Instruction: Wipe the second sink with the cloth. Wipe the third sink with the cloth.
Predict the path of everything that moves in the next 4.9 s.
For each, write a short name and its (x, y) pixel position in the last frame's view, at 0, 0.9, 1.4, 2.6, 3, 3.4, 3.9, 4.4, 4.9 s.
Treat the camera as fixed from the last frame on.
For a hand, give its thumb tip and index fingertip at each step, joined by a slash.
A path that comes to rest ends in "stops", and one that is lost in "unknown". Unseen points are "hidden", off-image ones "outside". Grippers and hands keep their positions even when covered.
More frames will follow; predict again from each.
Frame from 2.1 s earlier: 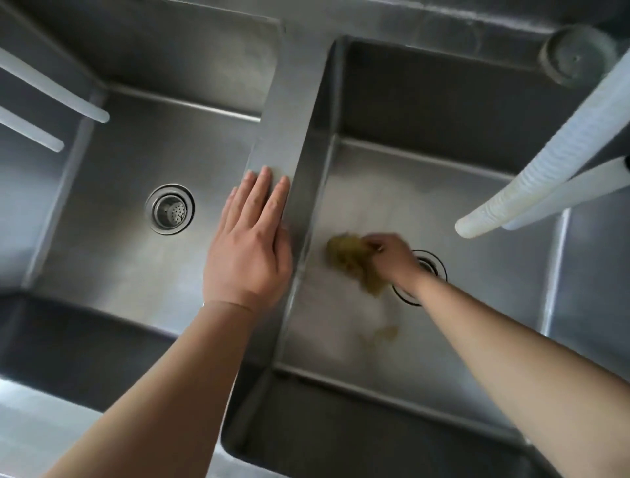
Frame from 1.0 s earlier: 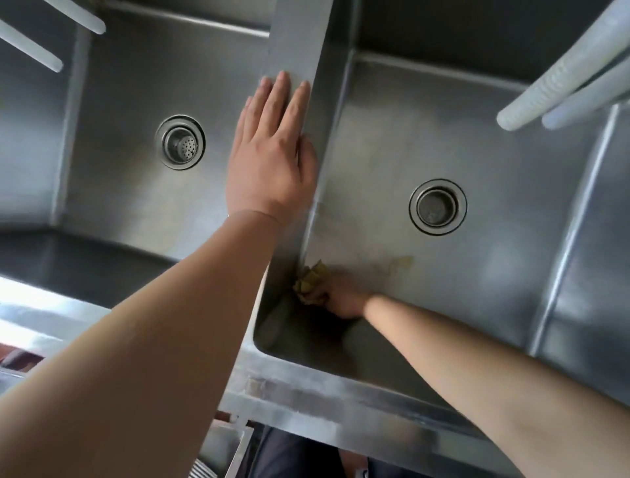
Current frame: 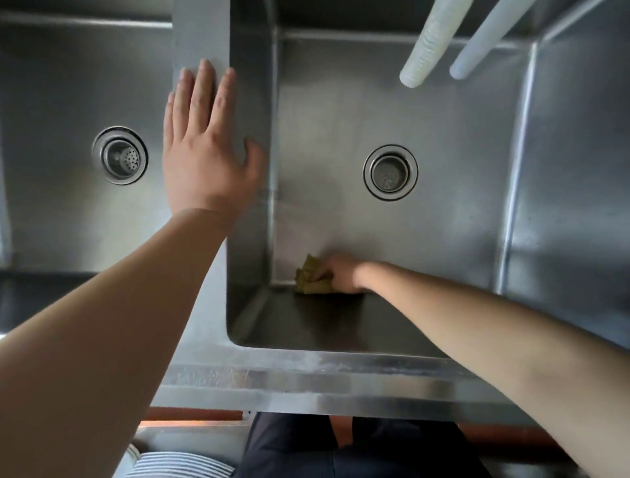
yellow cleaning cloth: (313, 277) (283, 244) (361, 273) (468, 400) (500, 419) outside outside outside (465, 201)
left hand: (245, 138)/(223, 69) (240, 138)/(219, 69) (240, 139)/(221, 71) (410, 375)/(478, 305) (486, 415)/(480, 402) (548, 400)/(554, 375) outside outside (465, 205)/(456, 176)
right hand: (334, 278)/(314, 277) (287, 276)/(271, 262) (389, 288)/(359, 282) (491, 400)/(517, 334) (551, 466)/(554, 395) outside outside outside outside

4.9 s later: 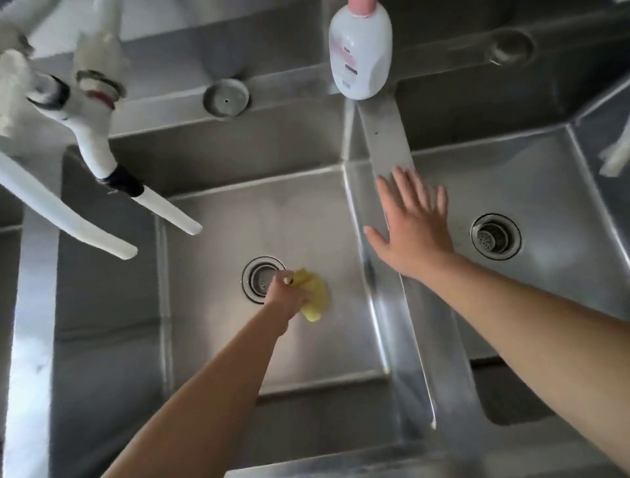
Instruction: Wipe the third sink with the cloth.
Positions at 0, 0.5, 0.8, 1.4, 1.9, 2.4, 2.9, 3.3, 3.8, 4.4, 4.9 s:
yellow cleaning cloth: (310, 294) (327, 199) (319, 219) (273, 183) (315, 180) (342, 234) (362, 357) (358, 363) (362, 363) (395, 367) (592, 385)
left hand: (309, 298)/(299, 275) (311, 191)/(320, 186) (307, 208)/(311, 206) (300, 162)/(301, 162) (343, 190)/(338, 170) (353, 254)/(350, 220) (353, 371)/(377, 354) (341, 400)/(372, 372) (374, 370)/(373, 375) (383, 345)/(399, 338) (599, 376)/(602, 337)
right hand: (369, 228)/(383, 182) (381, 223)/(379, 184) (384, 223)/(379, 185) (384, 224)/(377, 187) (383, 223)/(380, 179) (383, 223)/(385, 177) (384, 222)/(385, 176) (384, 223)/(385, 178) (385, 225)/(383, 181) (466, 373)/(464, 343) (569, 369)/(562, 352)

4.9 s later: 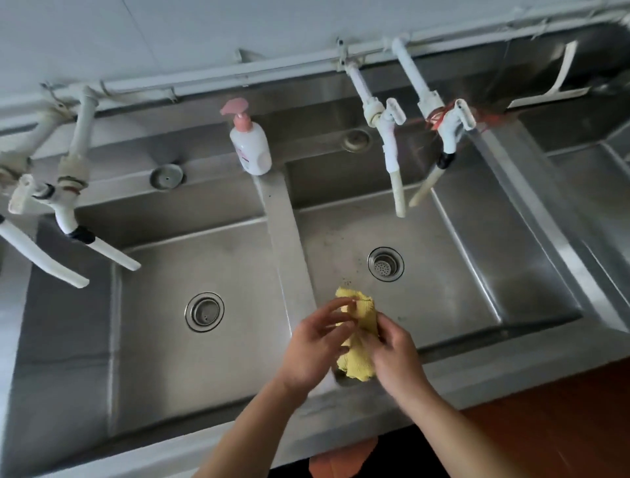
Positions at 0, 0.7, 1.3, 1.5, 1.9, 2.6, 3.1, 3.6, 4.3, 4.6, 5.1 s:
yellow cleaning cloth: (357, 334) (395, 296) (306, 205) (311, 217) (339, 296) (362, 319) (339, 204) (347, 248) (369, 351) (388, 358) (390, 280)
left hand: (351, 324)/(355, 303) (319, 259)/(290, 232) (313, 265)/(292, 235) (312, 263)/(291, 234) (313, 263)/(291, 234) (310, 264)/(290, 234) stops
right hand: (356, 330)/(348, 319) (396, 290)/(392, 295) (310, 216)/(302, 206) (309, 231)/(304, 226) (342, 331)/(328, 320) (366, 312)/(353, 317) (336, 222)/(331, 205) (349, 268)/(338, 253) (381, 354)/(365, 355) (388, 351)/(371, 357) (401, 285)/(387, 274)

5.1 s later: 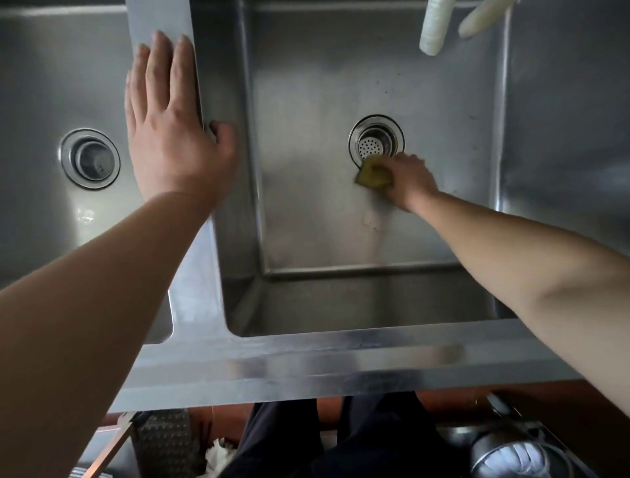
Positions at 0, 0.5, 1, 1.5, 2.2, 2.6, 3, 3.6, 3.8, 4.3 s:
yellow cleaning cloth: (375, 172) (361, 262) (356, 209) (331, 226) (388, 155) (408, 53) (356, 151) (443, 2) (410, 7) (352, 106)
right hand: (387, 185)/(374, 163) (376, 265)/(355, 258) (361, 210)/(339, 196) (337, 245)/(317, 225) (387, 160)/(374, 143) (396, 82)/(402, 51) (376, 158)/(353, 147) (428, 29)/(451, 3) (398, 37)/(406, 16) (370, 124)/(353, 103)

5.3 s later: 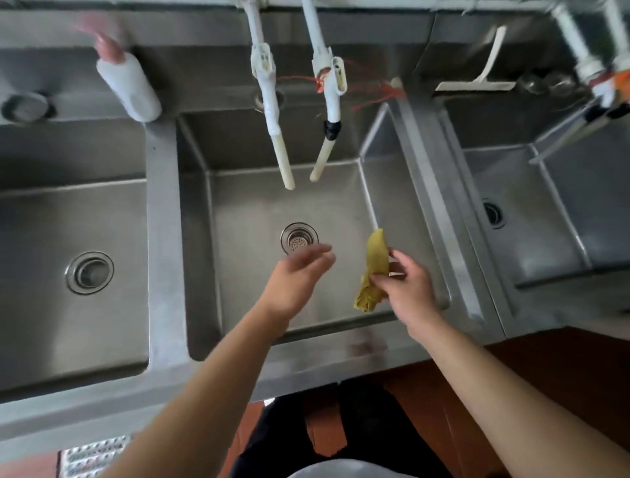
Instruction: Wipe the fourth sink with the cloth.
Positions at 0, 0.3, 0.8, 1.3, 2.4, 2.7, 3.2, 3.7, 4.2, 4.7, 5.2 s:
yellow cleaning cloth: (374, 270) (384, 264) (360, 250) (305, 173) (369, 258) (392, 300) (323, 188) (346, 256) (378, 308) (337, 306) (320, 240)
left hand: (334, 259)/(335, 250) (388, 258)/(391, 244) (357, 247)/(359, 238) (310, 182)/(304, 174) (377, 271)/(383, 260) (385, 296)/(388, 299) (318, 198)/(321, 189) (356, 267)/(360, 262) (373, 316)/(378, 313) (345, 298)/(343, 299) (320, 248)/(325, 247)
right hand: (369, 274)/(377, 251) (387, 267)/(382, 242) (424, 160)/(423, 139) (411, 150)/(411, 130) (416, 147)/(413, 128) (416, 148)/(413, 133) (397, 203)/(399, 181) (401, 201)/(401, 182) (401, 203)/(402, 184) stops

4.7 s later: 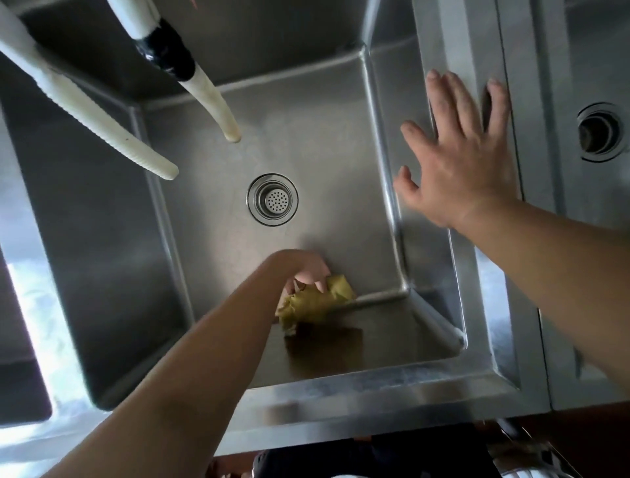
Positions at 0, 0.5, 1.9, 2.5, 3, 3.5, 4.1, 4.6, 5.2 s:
yellow cleaning cloth: (314, 301) (294, 207) (274, 249) (285, 235) (347, 304) (310, 289) (324, 325) (379, 230) (337, 270)
left hand: (323, 292)/(327, 286) (292, 219)/(302, 215) (257, 247)/(261, 233) (284, 248)/(291, 234) (331, 309)/(339, 303) (298, 291)/(303, 271) (316, 320)/(328, 300) (223, 264)/(218, 246) (221, 290)/(211, 250)
right hand: (404, 165)/(416, 123) (407, 164)/(419, 126) (407, 167)/(421, 137) (407, 166)/(424, 136) (406, 166)/(421, 130) (372, 272)/(361, 244) (305, 317)/(315, 291) (388, 249)/(385, 237) (334, 291)/(343, 256)

